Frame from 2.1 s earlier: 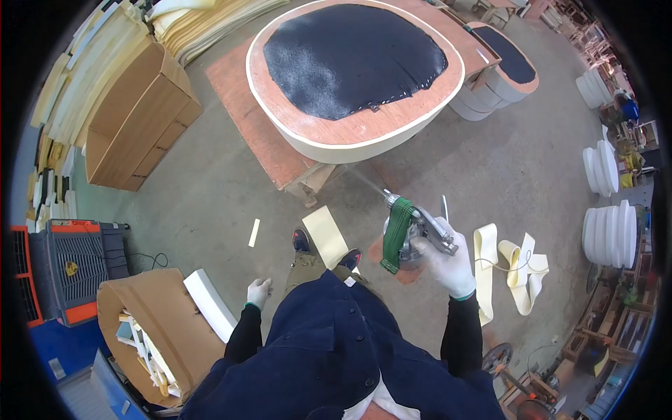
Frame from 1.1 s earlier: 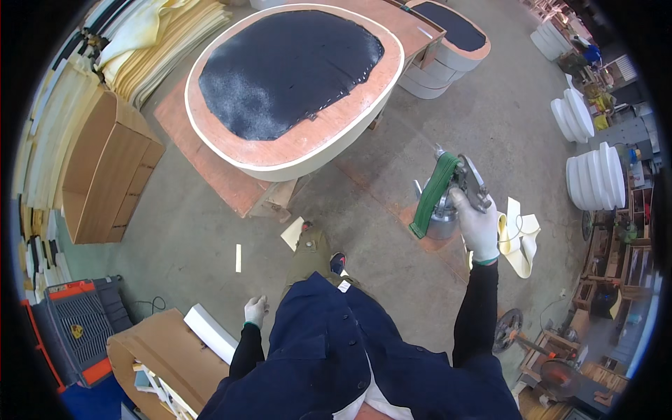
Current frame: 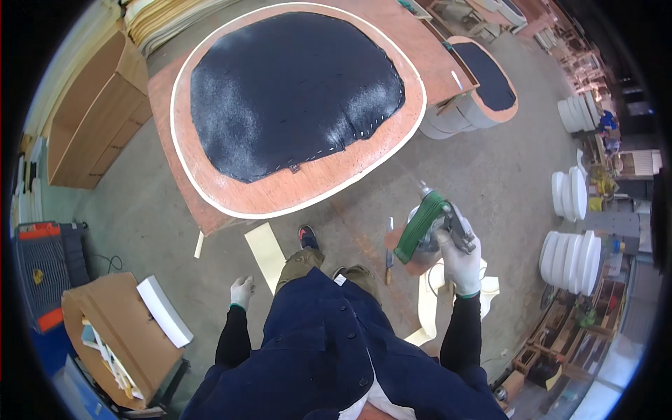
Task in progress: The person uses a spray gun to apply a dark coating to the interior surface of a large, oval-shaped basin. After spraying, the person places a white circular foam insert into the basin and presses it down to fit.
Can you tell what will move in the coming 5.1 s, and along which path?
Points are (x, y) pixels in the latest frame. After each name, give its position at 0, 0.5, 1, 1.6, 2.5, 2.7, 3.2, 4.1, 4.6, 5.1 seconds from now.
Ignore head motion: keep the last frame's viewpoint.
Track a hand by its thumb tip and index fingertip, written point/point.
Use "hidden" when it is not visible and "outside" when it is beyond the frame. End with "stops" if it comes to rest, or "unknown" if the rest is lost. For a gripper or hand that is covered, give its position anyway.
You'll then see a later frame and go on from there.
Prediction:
spray gun with green strap: (433, 226) (400, 264) (412, 218) (331, 90) (408, 17) (426, 22) (453, 42) (492, 123) (471, 111) (437, 67)
left hand: (250, 277)/(251, 278) (276, 318)/(276, 317) (283, 330)/(284, 334) (263, 299)/(264, 299) (294, 291)/(295, 291) (294, 286)/(295, 287) (296, 283)/(296, 285) (297, 275)/(296, 275) (294, 274)/(291, 275) (311, 293)/(310, 293)
right hand: (440, 229)/(444, 216) (410, 268)/(411, 255) (413, 215)/(413, 199) (332, 77)/(328, 62) (408, 5)/(402, 5) (425, 8)/(420, 10) (454, 27)/(451, 31) (496, 114)/(491, 110) (478, 112)/(474, 101) (443, 62)/(436, 54)

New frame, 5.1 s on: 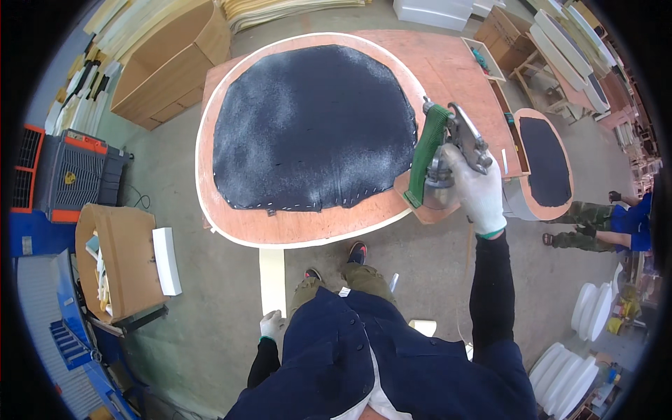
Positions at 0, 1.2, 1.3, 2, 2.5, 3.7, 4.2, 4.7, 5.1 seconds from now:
spray gun with green strap: (439, 154) (421, 258) (424, 257) (457, 291) (411, 306) (454, 315) (387, 335) (305, 322) (334, 331)
left hand: (278, 312)/(279, 311) (255, 313)/(257, 317) (255, 313)/(257, 317) (274, 320)/(274, 317) (272, 324)/(270, 320) (277, 322)/(277, 319) (272, 332)/(272, 329) (266, 345)/(268, 345) (266, 339)/(267, 339)
right hand: (448, 150)/(447, 137) (431, 259)/(438, 244) (435, 258)/(442, 243) (460, 296)/(465, 289) (417, 311)/(423, 300) (454, 323)/(460, 316) (390, 342)/(396, 331) (311, 334)/(315, 323) (336, 335)/(342, 325)

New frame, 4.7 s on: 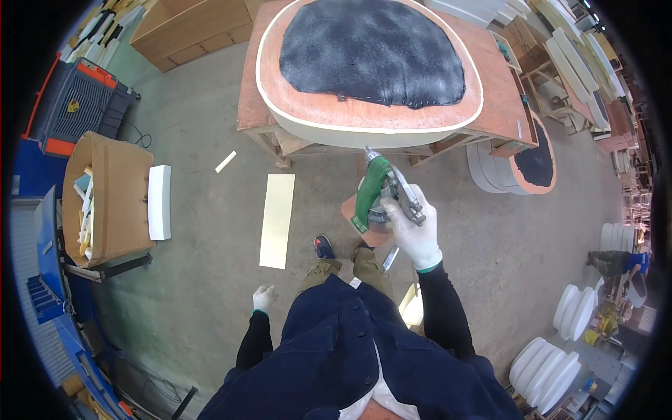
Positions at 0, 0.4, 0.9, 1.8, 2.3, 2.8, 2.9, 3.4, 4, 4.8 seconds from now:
spray gun with green strap: (382, 192) (407, 209) (375, 159) (449, 145) (496, 182) (514, 179) (509, 190) (480, 195) (449, 214) (450, 119)
left hand: (272, 285)/(273, 286) (273, 277)/(273, 278) (271, 277)/(272, 277) (278, 271)/(278, 272) (286, 254)/(286, 252) (290, 254)/(289, 252) (290, 257)/(289, 255) (282, 248)/(282, 246) (272, 276)/(273, 278) (276, 267)/(278, 266)
right hand: (387, 207)/(392, 194) (411, 213)/(418, 202) (375, 165)/(380, 151) (451, 141)/(453, 132) (496, 184)/(498, 179) (512, 180)/(513, 178) (507, 190)/(509, 187) (477, 202)/(481, 195) (452, 215)/(455, 207) (455, 115)/(457, 107)

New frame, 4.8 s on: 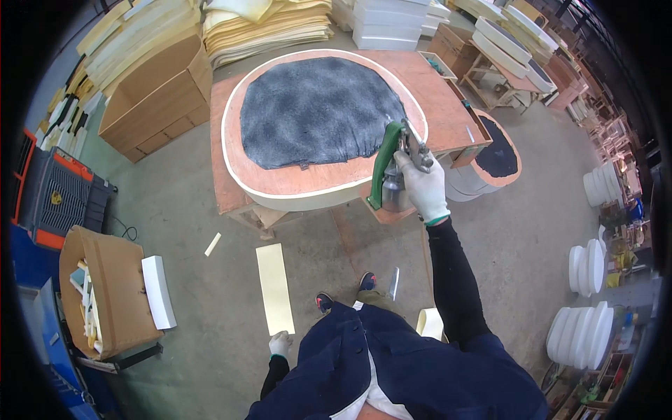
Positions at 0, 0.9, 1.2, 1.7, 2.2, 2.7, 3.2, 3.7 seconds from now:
spray gun with green strap: (397, 161) (462, 174) (474, 144) (449, 101) (454, 106) (454, 106) (454, 106) hidden
left hand: (286, 331)/(287, 330) (286, 322)/(285, 323) (286, 315)/(283, 317) (294, 301)/(296, 304) (319, 248)/(317, 248) (456, 254)/(456, 252) (459, 255)/(459, 251) (518, 269)/(514, 269)
right hand: (400, 155)/(401, 147) (469, 154)/(464, 160) (480, 125)/(476, 130) (446, 109)/(459, 112) (401, 393)/(393, 398) (346, 370)/(337, 366) (513, 372)/(510, 370) (537, 357)/(534, 354)

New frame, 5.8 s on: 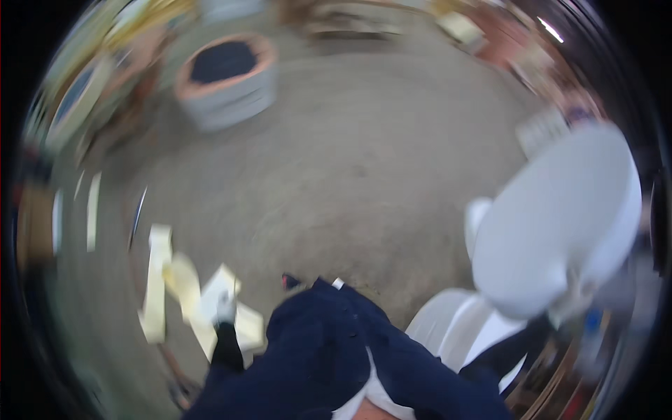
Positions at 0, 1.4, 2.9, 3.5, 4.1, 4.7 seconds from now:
white oval foam insert: (556, 220) (112, 85) hidden (54, 88) (57, 105) (48, 111)
left hand: (232, 298)/(231, 294) (113, 245)/(111, 252) unknown
right hand: (569, 270)/(578, 268) (146, 43)/(141, 35) unknown

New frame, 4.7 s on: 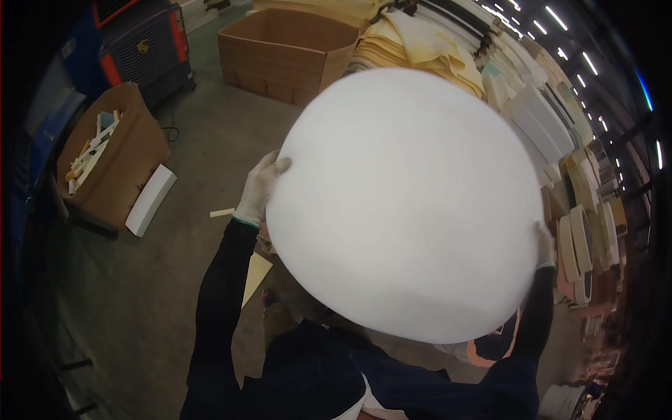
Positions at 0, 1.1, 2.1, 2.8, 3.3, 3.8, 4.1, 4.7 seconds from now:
white oval foam insert: (404, 205) (412, 221) (397, 221) stops
left hand: (286, 156)/(291, 149) (309, 160)/(304, 170) (291, 172)/(283, 183) (298, 178)/(294, 185) (297, 179)/(292, 188) (297, 186)/(287, 192) stops
right hand: (540, 221)/(531, 220) (545, 241)/(546, 250) (534, 237)/(535, 244) (531, 240)/(532, 247) (530, 241)/(532, 249) (530, 242)/(532, 249) (530, 241)/(533, 247) (527, 239)/(529, 244)

